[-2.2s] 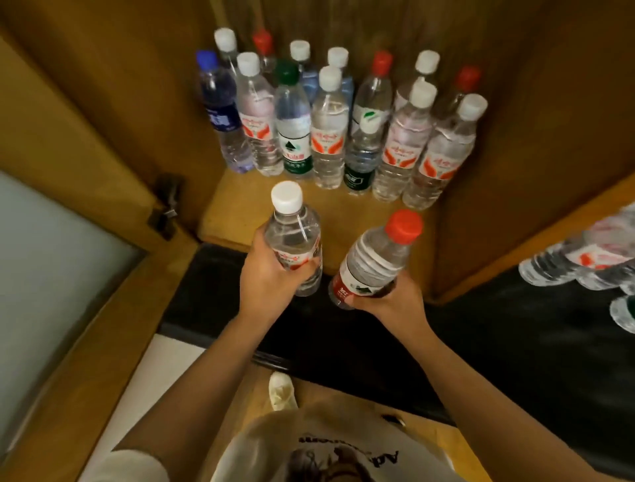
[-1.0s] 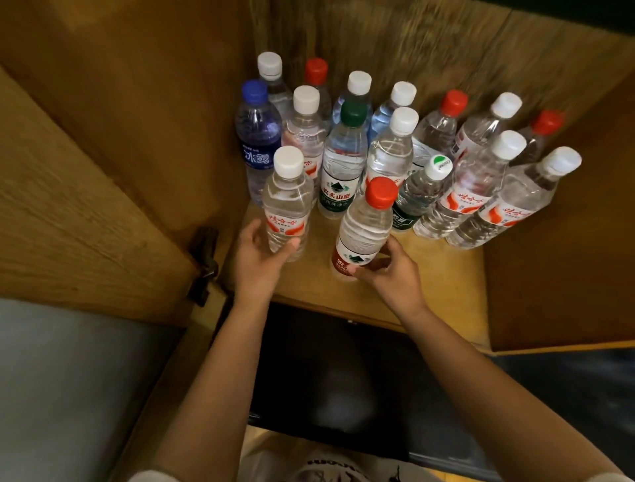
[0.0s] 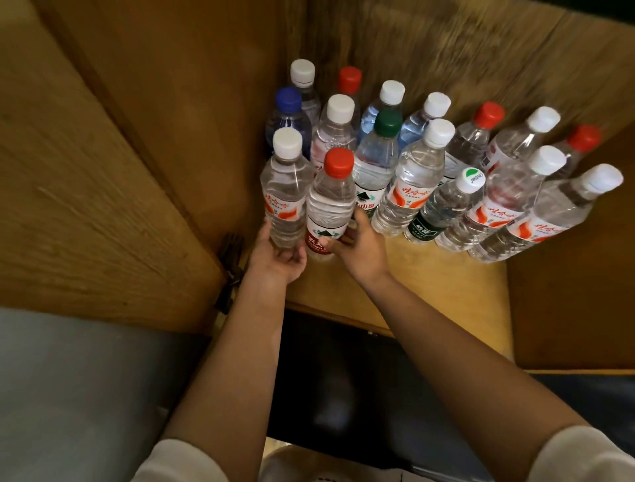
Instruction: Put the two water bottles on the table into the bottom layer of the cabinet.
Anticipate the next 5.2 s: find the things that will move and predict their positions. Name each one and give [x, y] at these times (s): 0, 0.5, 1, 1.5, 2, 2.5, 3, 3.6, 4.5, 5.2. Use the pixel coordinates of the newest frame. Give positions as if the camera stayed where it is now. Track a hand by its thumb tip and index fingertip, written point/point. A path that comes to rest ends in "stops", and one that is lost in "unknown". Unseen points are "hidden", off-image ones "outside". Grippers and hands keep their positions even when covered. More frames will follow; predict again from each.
white-capped Wahaha water bottle: [286, 190] [276, 185] stops
red-capped Nongfu Spring water bottle: [329, 205] [319, 195] stops
green-capped Nongfu Spring water bottle: hidden hidden hidden hidden hidden outside outside outside outside [605, 415]
white-capped Wahaha water bottle: hidden hidden hidden hidden hidden outside outside outside outside [600, 401]
left hand: [277, 212]/[296, 224] [274, 208]/[298, 228] [265, 196]/[294, 214] [267, 193]/[302, 210] [330, 253]/[330, 250] [494, 376]/[514, 387] outside outside outside [613, 436]/[586, 365]
right hand: [319, 242]/[341, 206] [305, 230]/[331, 201] [311, 228]/[331, 198] [313, 224]/[331, 198] [354, 273]/[364, 246] [565, 406]/[558, 400] outside outside outside [573, 437]/[593, 377]

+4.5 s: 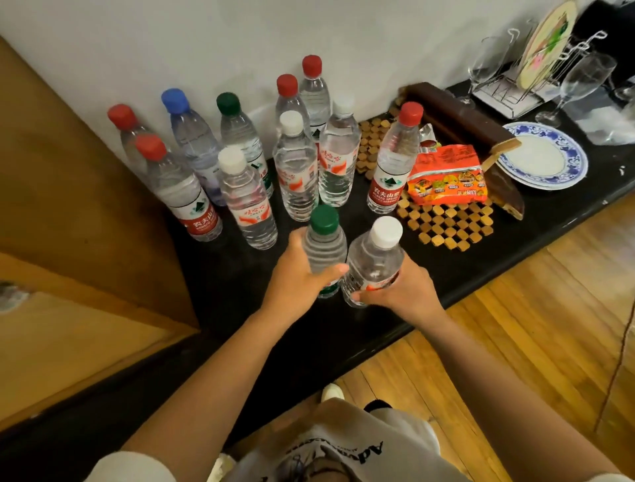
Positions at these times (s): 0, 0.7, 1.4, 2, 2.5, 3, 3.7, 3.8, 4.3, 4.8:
green-capped Nongfu Spring water bottle: [324, 252] outside outside outside outside outside outside outside outside outside
white-capped Wahaha water bottle: [372, 263] [126, 351] outside outside outside outside outside outside outside outside
left hand: [347, 267]/[319, 229] [33, 416]/[12, 363] outside outside outside outside outside outside outside/[6, 378] [205, 341]/[218, 341]
right hand: [351, 295]/[372, 244] [97, 409]/[119, 334] outside outside outside outside outside outside [25, 389]/[20, 380] [253, 317]/[251, 324]

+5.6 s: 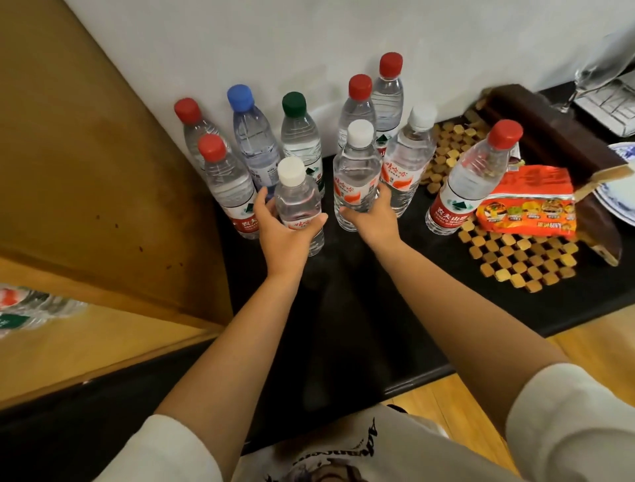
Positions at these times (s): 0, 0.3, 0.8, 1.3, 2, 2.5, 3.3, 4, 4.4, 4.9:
white-capped Wahaha water bottle: [299, 207] [300, 206] [292, 240] [230, 346] [69, 391] outside [37, 318] [32, 294] [36, 264] [38, 263]
white-capped Wahaha water bottle: [356, 177] [356, 177] [349, 221] [296, 323] [130, 383] [76, 333] [78, 316] [57, 291] [75, 255] [86, 249]
left hand: [326, 217]/[267, 187] [326, 213]/[284, 184] [318, 252]/[277, 213] [272, 363]/[242, 302] [132, 403]/[98, 345] [65, 355]/[20, 304] [61, 353]/[52, 327] [55, 311]/[79, 308] [43, 282]/[84, 278] [41, 282]/[90, 277]
right hand: [341, 207]/[372, 180] [341, 198]/[372, 183] [346, 252]/[357, 212] [308, 348]/[316, 292] [154, 405]/[179, 338] [104, 362]/[115, 301] [105, 346]/[147, 295] [63, 318]/[124, 273] [86, 280]/[123, 246] [93, 274]/[131, 240]

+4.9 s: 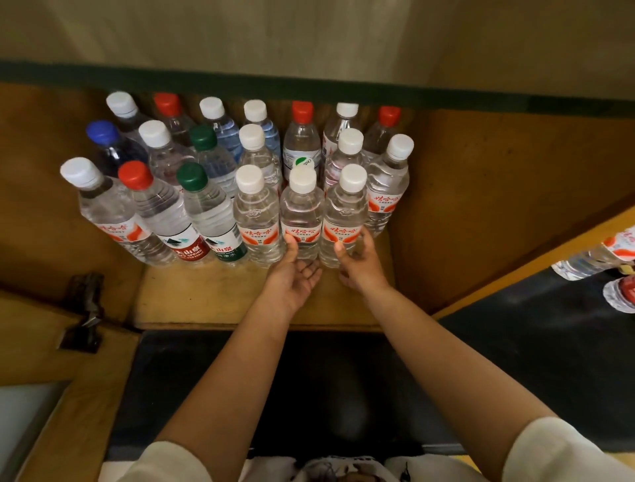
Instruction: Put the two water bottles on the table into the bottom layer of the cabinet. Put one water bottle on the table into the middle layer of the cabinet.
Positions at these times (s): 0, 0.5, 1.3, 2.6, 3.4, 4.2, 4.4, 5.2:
white-capped Wahaha water bottle: [603, 253] [603, 253] [603, 253] [550, 308] [335, 342] [313, 334] [311, 335] [280, 321]
red-capped Nongfu Spring water bottle: [621, 294] [621, 294] [621, 294] [608, 334] [412, 328] [385, 219] [383, 221] [387, 214]
left hand: [296, 232]/[313, 240] [368, 326]/[372, 327] [633, 306]/[598, 273] [599, 322]/[568, 271] [357, 354]/[339, 306] [339, 361]/[305, 298] [341, 369]/[308, 301] [314, 394]/[286, 318]
right hand: [330, 239]/[355, 219] [388, 337]/[377, 320] outside [632, 346]/outside [400, 351]/[420, 304] [364, 220]/[392, 190] [364, 221]/[391, 191] [282, 395]/[279, 309]

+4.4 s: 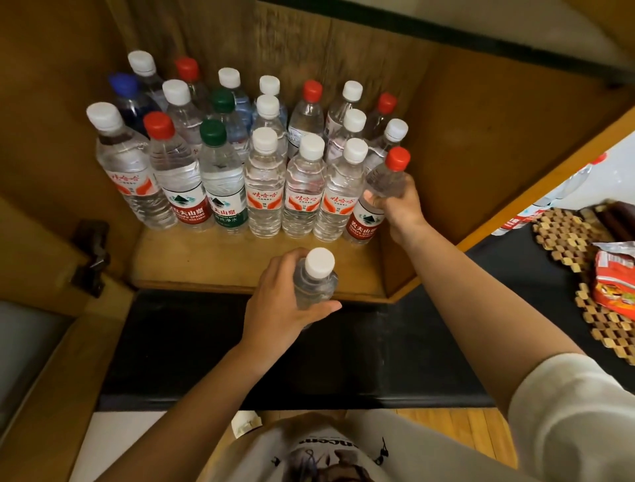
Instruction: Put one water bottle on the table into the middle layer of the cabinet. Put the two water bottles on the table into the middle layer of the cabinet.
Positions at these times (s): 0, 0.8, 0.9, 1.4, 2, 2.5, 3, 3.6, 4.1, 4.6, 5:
white-capped Wahaha water bottle: [315, 283] [303, 252] [305, 210] hidden outside outside outside outside stops
left hand: [344, 306]/[316, 250] [333, 304]/[307, 248] [339, 283]/[305, 218] unknown
right hand: [362, 194]/[386, 172] [307, 303]/[303, 237] [297, 286]/[298, 189] unknown

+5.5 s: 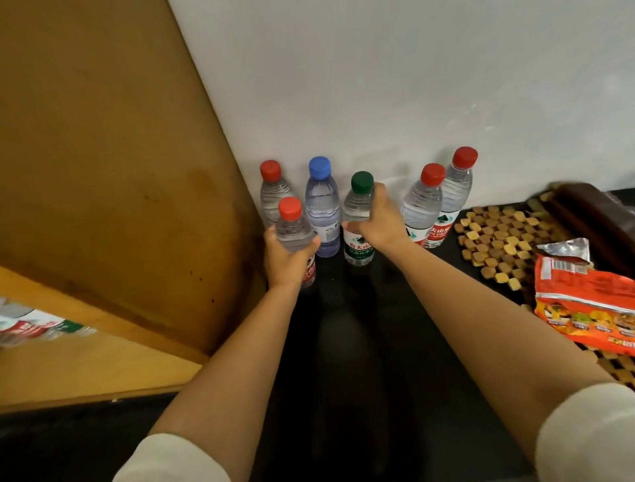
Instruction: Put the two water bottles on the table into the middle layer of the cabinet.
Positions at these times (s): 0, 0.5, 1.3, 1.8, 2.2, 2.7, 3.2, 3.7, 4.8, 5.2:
red-capped Nongfu Spring water bottle: [296, 241] [303, 284] outside hidden hidden hidden hidden outside outside outside
green-capped Nongfu Spring water bottle: [359, 220] [356, 275] outside hidden hidden hidden hidden outside outside outside
left hand: [317, 238]/[287, 221] [327, 288]/[298, 258] outside/[169, 413] unknown
right hand: [343, 224]/[364, 190] [339, 286]/[358, 242] outside/[219, 393] unknown

